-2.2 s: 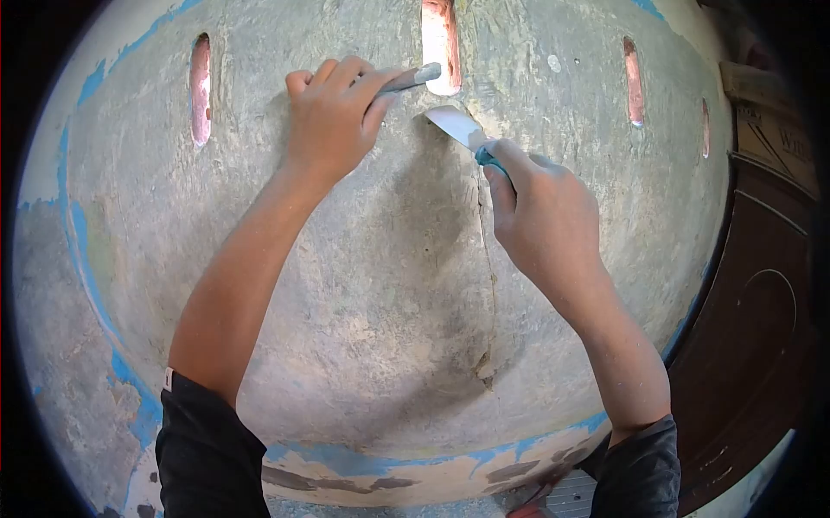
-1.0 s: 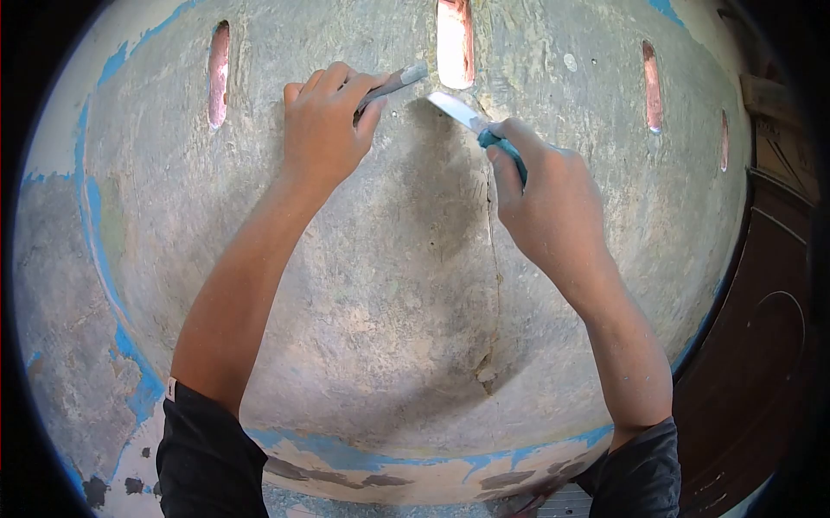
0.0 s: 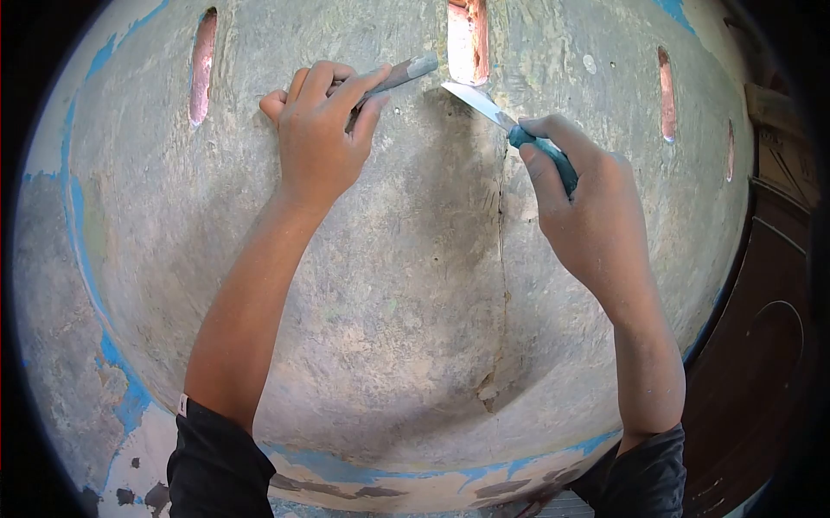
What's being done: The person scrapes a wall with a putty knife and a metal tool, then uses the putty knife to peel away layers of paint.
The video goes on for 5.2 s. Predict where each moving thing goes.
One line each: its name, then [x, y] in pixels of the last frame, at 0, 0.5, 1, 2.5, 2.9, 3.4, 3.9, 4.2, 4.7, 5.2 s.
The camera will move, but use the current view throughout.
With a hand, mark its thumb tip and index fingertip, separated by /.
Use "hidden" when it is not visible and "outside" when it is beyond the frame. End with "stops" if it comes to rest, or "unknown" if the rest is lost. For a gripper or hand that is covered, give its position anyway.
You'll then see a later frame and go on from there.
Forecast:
putty knife with teal handle: [512, 129] [503, 133] [496, 136] [506, 133] [507, 130] [511, 124] [520, 117] [519, 122] [537, 262] [546, 278]
gray metal scraper tool: [393, 78] [392, 77] [390, 77] [391, 79] [389, 80] [386, 80] [386, 80] [386, 78] [446, 75] [489, 97]
left hand: [379, 101]/[386, 75] [380, 101]/[385, 72] [377, 101]/[384, 71] [381, 100]/[388, 74] [375, 103]/[384, 77] [375, 103]/[386, 79] [371, 103]/[385, 75] [373, 103]/[385, 74] [428, 82]/[450, 67] [471, 95]/[484, 82]
right hand: [537, 159]/[533, 148] [528, 159]/[527, 156] [521, 164]/[518, 150] [532, 167]/[529, 160] [530, 152]/[526, 143] [541, 144]/[537, 134] [552, 134]/[549, 133] [547, 144]/[543, 132] [559, 289]/[555, 268] [564, 306]/[559, 281]

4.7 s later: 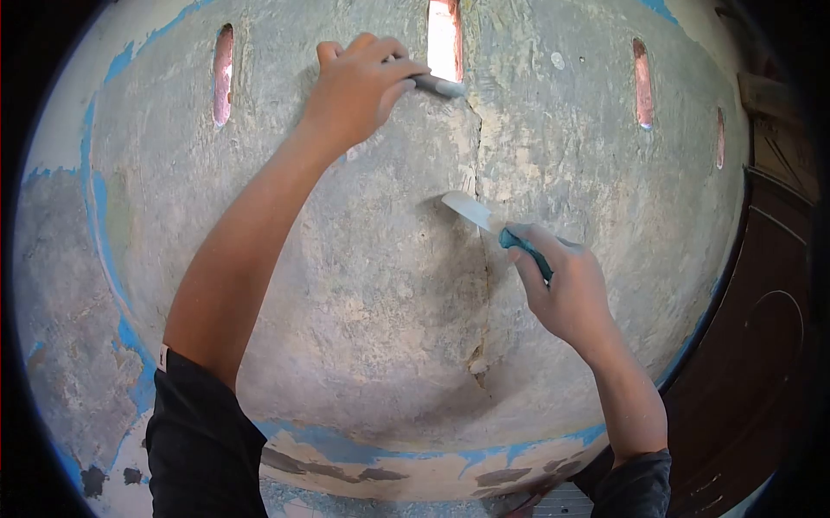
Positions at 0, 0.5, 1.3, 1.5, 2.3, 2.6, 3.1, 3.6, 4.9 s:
putty knife with teal handle: [501, 232] [508, 244] [508, 141] [506, 141] [503, 139] [500, 143] [500, 130] [494, 136] [473, 141]
gray metal scraper tool: [423, 82] [460, 97] [358, 107] [360, 120] [387, 117] [406, 106] [404, 96] [397, 104] [380, 127]
left hand: [409, 89]/[426, 75] [444, 97]/[455, 85] [346, 119]/[356, 98] [347, 135]/[359, 112] [373, 130]/[384, 107] [388, 118]/[403, 96] [385, 104]/[403, 81] [381, 117]/[395, 94] [373, 143]/[378, 118]
right hand: [520, 254]/[517, 237] [525, 268]/[521, 248] [526, 162]/[525, 149] [521, 161]/[523, 153] [517, 161]/[523, 160] [515, 163]/[515, 156] [521, 156]/[517, 144] [503, 159]/[510, 149] [472, 169]/[481, 160]

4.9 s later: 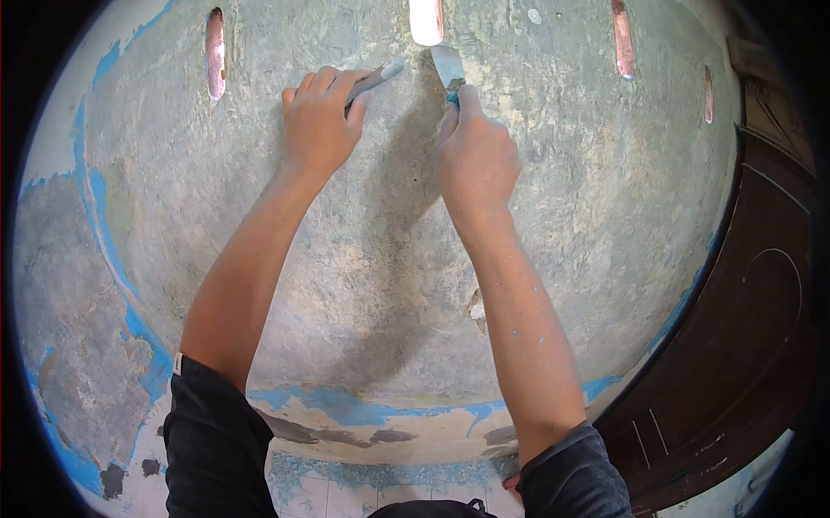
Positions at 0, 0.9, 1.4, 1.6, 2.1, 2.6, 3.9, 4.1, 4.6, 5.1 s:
putty knife with teal handle: [455, 88] [471, 86] [468, 86] [469, 78] [474, 96] [472, 338] [428, 432] [437, 426] [444, 424] [448, 421]
gray metal scraper tool: [368, 83] [354, 87] [354, 88] [354, 89] [357, 98] [376, 283] [355, 369] [369, 366] [412, 361] [432, 366]
left hand: [363, 97]/[366, 75] [351, 105]/[349, 81] [348, 103]/[348, 80] [348, 105]/[348, 82] [353, 114]/[352, 92] [364, 296]/[360, 286] [352, 370]/[355, 371] [364, 366]/[367, 365] [406, 364]/[410, 362] [426, 369]/[429, 371]
right hand: [455, 112]/[464, 105] [483, 114]/[482, 93] [480, 115]/[482, 95] [478, 105]/[482, 87] [480, 118]/[488, 116] [471, 352]/[463, 353] [432, 434]/[423, 433] [441, 428]/[431, 428] [448, 421]/[438, 424] [453, 419]/[446, 422]

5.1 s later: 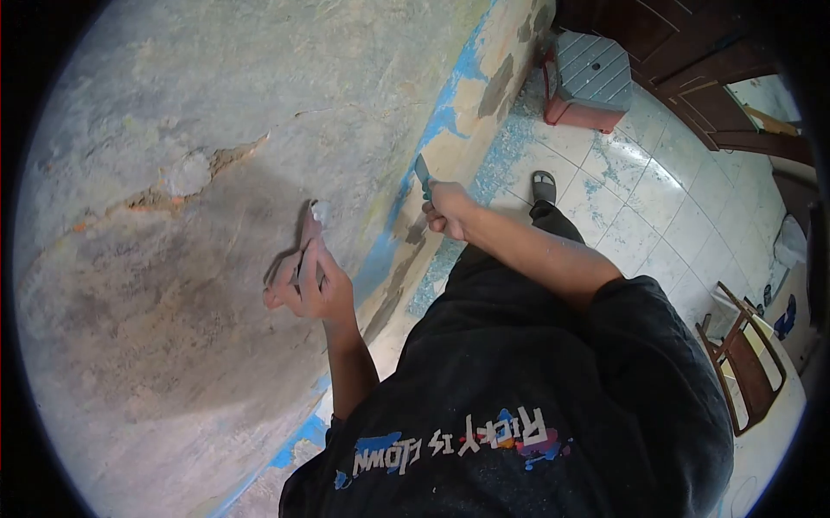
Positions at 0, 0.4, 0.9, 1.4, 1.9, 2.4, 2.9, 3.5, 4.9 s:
putty knife with teal handle: [428, 190] [444, 176] [439, 171] [443, 166] [449, 161] [443, 158] [457, 152] [459, 150] [465, 139]
gray metal scraper tool: [310, 233] [302, 252] [310, 244] [312, 240] [313, 238] [314, 236] [314, 236] [315, 237] [352, 179]
left hand: [313, 243]/[316, 247] [305, 259]/[310, 264] [312, 251]/[322, 260] [311, 251]/[328, 256] [314, 249]/[324, 255] [314, 246]/[323, 253] [319, 244]/[327, 250] [316, 245]/[329, 248] [352, 191]/[364, 190]
right hand: [427, 182]/[427, 195] [448, 167]/[443, 180] [442, 167]/[439, 179] [445, 162]/[440, 173] [448, 158]/[444, 171] [445, 158]/[439, 170] [459, 147]/[452, 156] [461, 145]/[457, 159] [468, 133]/[468, 142]

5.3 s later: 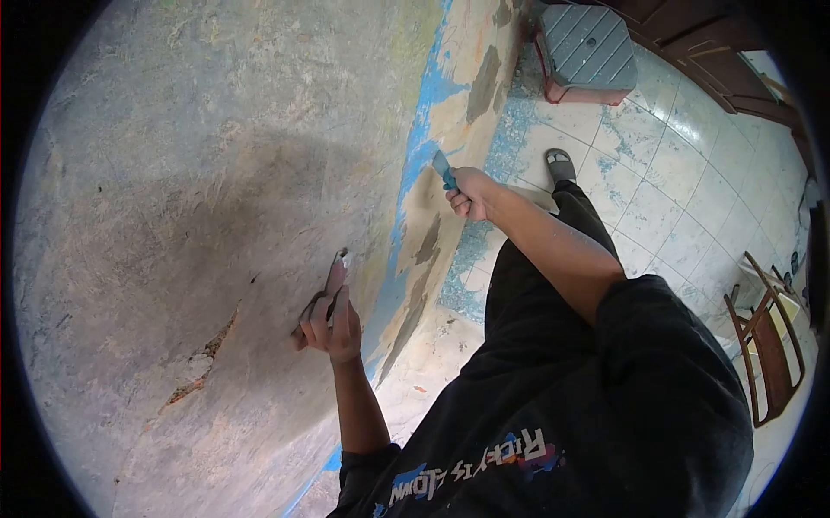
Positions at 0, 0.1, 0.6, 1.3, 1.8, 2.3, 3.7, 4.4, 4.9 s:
putty knife with teal handle: [449, 180] [450, 176] [454, 175] [448, 184] [452, 176] [451, 178] [456, 175] [460, 172] [463, 171]
gray metal scraper tool: [336, 281] [335, 291] [338, 296] [337, 292] [356, 275] stops
left hand: [336, 291]/[346, 292] [338, 301]/[348, 303] [343, 303]/[348, 306] [341, 295]/[349, 303] [358, 283]/[367, 287] stops

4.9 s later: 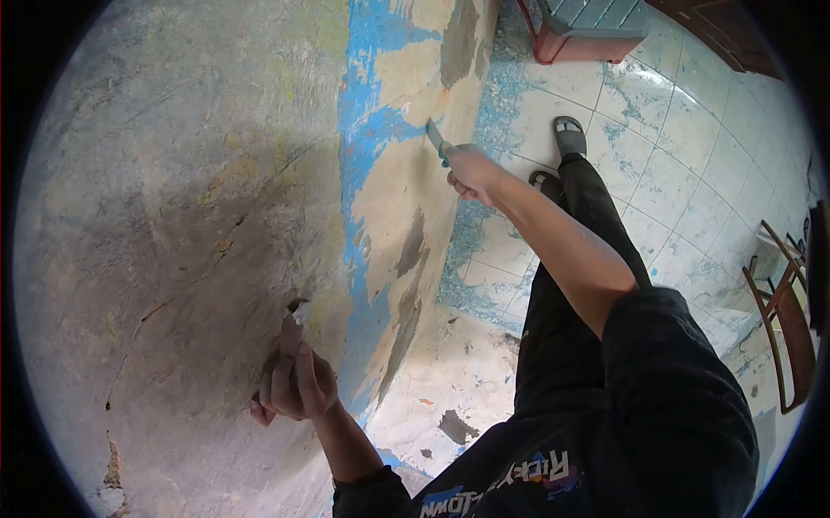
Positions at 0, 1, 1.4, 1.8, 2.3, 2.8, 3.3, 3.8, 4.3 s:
putty knife with teal handle: [444, 149] [448, 150] [456, 139] [459, 138] [453, 144] [436, 178] [415, 194] [405, 199] [410, 200]
right hand: [444, 145]/[448, 164] [449, 140]/[455, 157] [456, 131]/[460, 147] [457, 129]/[459, 144] [456, 139]/[459, 155] [442, 189]/[450, 192] [420, 208]/[435, 213] [406, 217]/[421, 224] [413, 217]/[429, 221]

